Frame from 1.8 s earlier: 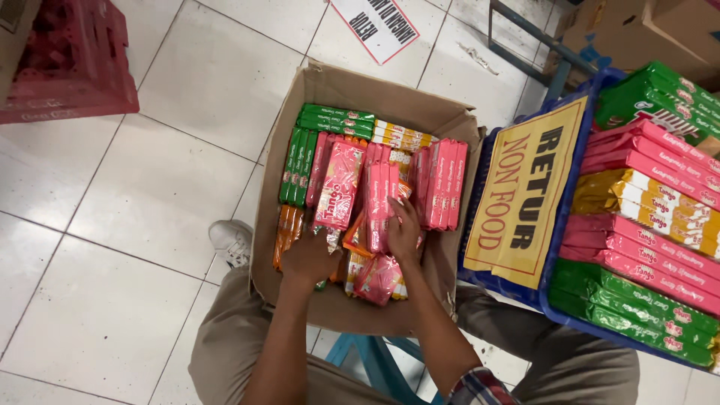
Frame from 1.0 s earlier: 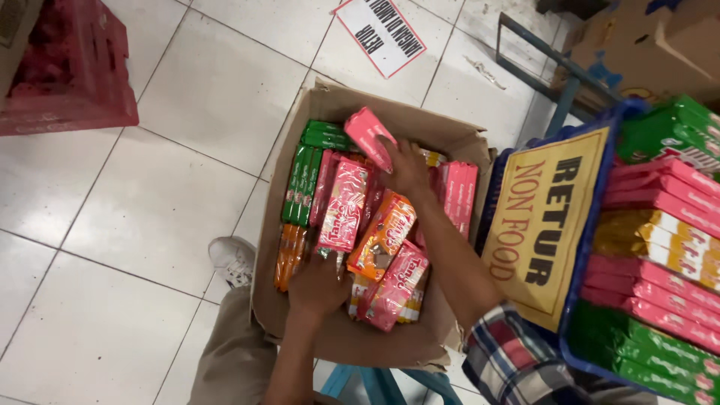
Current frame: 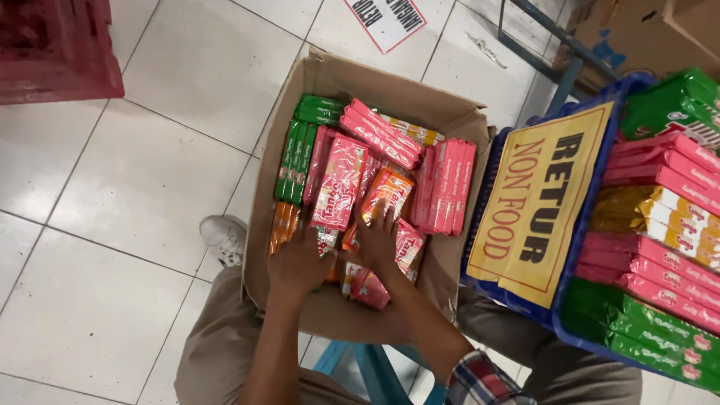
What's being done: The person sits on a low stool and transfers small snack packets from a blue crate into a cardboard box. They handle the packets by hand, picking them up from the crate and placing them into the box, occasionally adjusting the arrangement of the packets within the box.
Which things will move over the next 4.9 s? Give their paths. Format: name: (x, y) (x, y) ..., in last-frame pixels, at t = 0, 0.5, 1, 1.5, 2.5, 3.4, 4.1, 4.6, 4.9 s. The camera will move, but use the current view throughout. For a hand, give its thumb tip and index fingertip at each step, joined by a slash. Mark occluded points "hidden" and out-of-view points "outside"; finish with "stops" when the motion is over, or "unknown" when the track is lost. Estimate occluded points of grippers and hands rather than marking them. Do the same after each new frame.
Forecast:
pink wafer packet bundle: (386, 268) (387, 267) (399, 271) (408, 269) (409, 262) stops
pink wafer packet bundle: (340, 182) (340, 182) (340, 182) (340, 182) (321, 155) stops
green wafer packet bundle: (323, 242) (323, 242) (323, 242) (323, 242) (323, 242) (324, 239) (316, 240) (336, 231) (341, 233)
left hand: (334, 258)/(314, 242) (335, 257)/(315, 244) (336, 263)/(313, 234) (330, 265)/(308, 252) (281, 243)/(260, 222) (299, 239)/(276, 220) (297, 242)/(278, 218) (304, 239)/(280, 218) (303, 241)/(282, 219)
right hand: (347, 253)/(355, 213) (355, 273)/(395, 241) (381, 284)/(420, 252) (396, 273)/(406, 256) (315, 202)/(325, 163) (309, 252)/(343, 224) (311, 253)/(327, 225) (317, 254)/(316, 232) (316, 268)/(319, 250)

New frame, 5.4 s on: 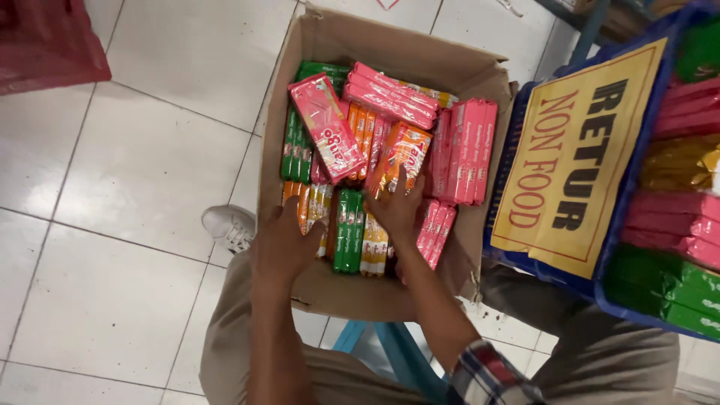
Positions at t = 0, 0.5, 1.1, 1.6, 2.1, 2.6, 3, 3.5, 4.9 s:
orange wafer packet bundle: (399, 163) (389, 209) (319, 208) (325, 219) (327, 239) stops
pink wafer packet bundle: (433, 234) (433, 234) (433, 234) (419, 246) (419, 246) (411, 253) (358, 248) (301, 181) (290, 219)
left hand: (326, 230)/(300, 205) (371, 233)/(328, 198) (330, 229)/(292, 214) (332, 237)/(306, 219) (335, 241)/(303, 218) (378, 267)/(352, 229) (370, 259)/(337, 214) (315, 219)/(278, 190) (313, 229)/(284, 186)
right hand: (362, 198)/(401, 171) (361, 231)/(402, 188) (379, 282)/(398, 236) (411, 282)/(422, 250) (407, 259)/(442, 226) (402, 254)/(443, 221) (376, 260)/(388, 209) (403, 261)/(410, 240) (402, 269)/(406, 252)

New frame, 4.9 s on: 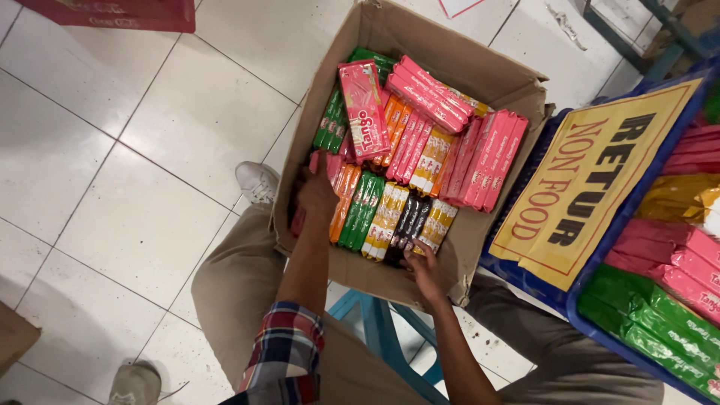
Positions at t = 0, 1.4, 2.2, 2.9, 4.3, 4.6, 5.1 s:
pink wafer packet bundle: (318, 183) (312, 197) (314, 195) (317, 188) (316, 191) (307, 176) (310, 168)
left hand: (336, 199)/(321, 153) (347, 179)/(338, 145) (343, 185)/(340, 163) (300, 215)/(302, 195) (287, 188)/(288, 196) stops
right hand: (408, 255)/(416, 242) (407, 262)/(413, 246) (408, 267)/(411, 249) (372, 238)/(383, 217) (308, 157)/(322, 146) (294, 184)/(328, 157) (286, 213)/(307, 178)

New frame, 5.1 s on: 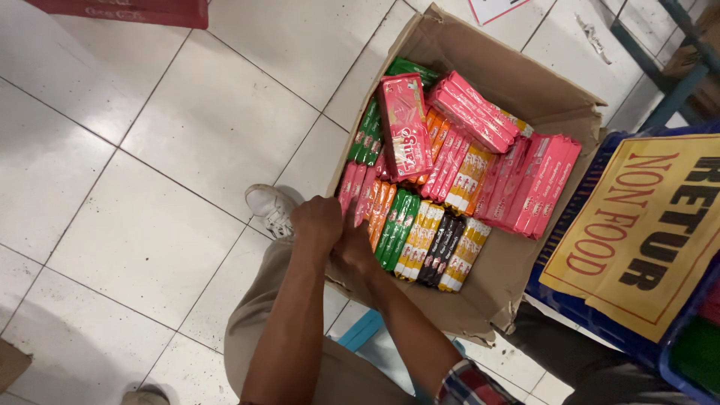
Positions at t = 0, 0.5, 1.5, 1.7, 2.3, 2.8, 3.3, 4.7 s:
pink wafer packet bundle: (472, 111) (472, 111) (472, 111) (472, 111) (472, 111) (472, 111) (466, 114) (389, 227)
pink wafer packet bundle: (405, 126) (405, 126) (392, 190) (395, 199) (363, 214) (351, 218) (346, 223) (346, 223)
left hand: (333, 220)/(333, 225) (335, 226)/(335, 226) (349, 194)/(345, 190) (345, 196)/(344, 183) (345, 199)/(351, 188) (343, 219)/(357, 189) (333, 212)/(344, 192) (407, 251)/(393, 199)
right hand: (326, 246)/(345, 206) (341, 254)/(346, 217) (385, 223)/(404, 198) (396, 231)/(417, 208) (341, 233)/(379, 193) (345, 244)/(370, 202) (463, 156)/(490, 112) (438, 338)/(460, 294)

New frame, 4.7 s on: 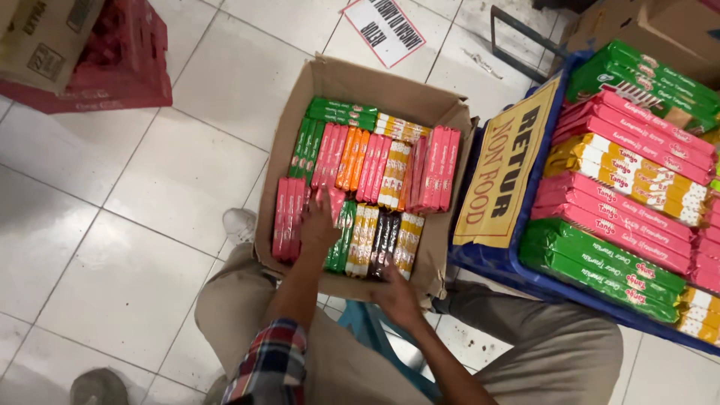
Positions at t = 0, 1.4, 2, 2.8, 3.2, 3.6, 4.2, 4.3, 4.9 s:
pink wafer packet bundle: (324, 216) (317, 230) stops
pink wafer packet bundle: (440, 169) (436, 171) (378, 242) (343, 234) (339, 226) (341, 242) stops
pink wafer packet bundle: (419, 172) (419, 172) (419, 172) (419, 172) (419, 172) (419, 172) (428, 169) (419, 181) (366, 245)
left hand: (342, 234)/(320, 191) (331, 261)/(323, 240) (391, 245)/(363, 218) (353, 238)/(344, 214) (368, 262)/(345, 218) (366, 296)/(360, 264) (350, 255)/(341, 235) (350, 253)/(339, 234) (324, 250)/(305, 233)
right hand: (375, 299)/(388, 258) (419, 184)/(455, 162) (388, 263)/(398, 233) (409, 308)/(413, 284) (408, 301)/(410, 283) (402, 249)/(412, 229) (409, 187)/(435, 158) (402, 194)/(430, 166) (350, 262)/(372, 229)

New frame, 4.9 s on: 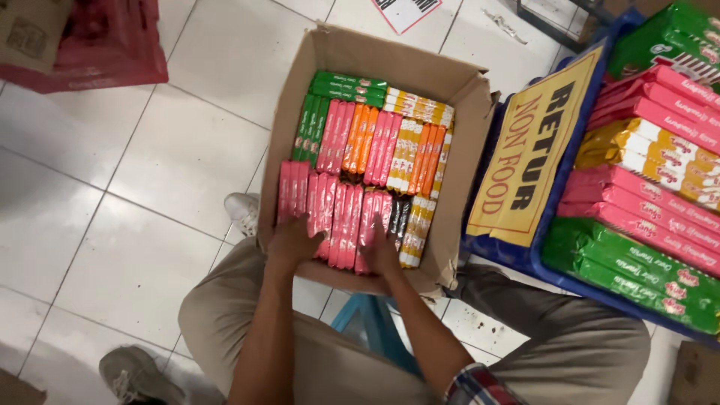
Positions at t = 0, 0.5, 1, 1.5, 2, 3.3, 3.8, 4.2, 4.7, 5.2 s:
pink wafer packet bundle: (374, 228) (375, 243) (372, 242) (374, 232) stops
large green wafer packet bundle: (636, 273) (636, 273) (636, 273) (636, 273) (636, 273) (636, 273) (606, 255) (607, 256) (573, 318) (419, 225)
left hand: (328, 236)/(309, 218) (291, 248)/(275, 235) (292, 252)/(276, 240) (294, 249)/(279, 240) (293, 247)/(281, 239) (344, 310)/(333, 286) (352, 306)/(338, 275) (342, 309)/(332, 285) (444, 351)/(416, 270) (432, 257)/(397, 223)
right hand: (356, 248)/(380, 213) (347, 218)/(354, 183) (339, 216)/(360, 184) (310, 200)/(326, 175) (300, 206)/(305, 168) (517, 334)/(525, 314) (590, 297)/(627, 241) (602, 302)/(635, 245) (591, 387)/(642, 281) (488, 319)/(491, 291)

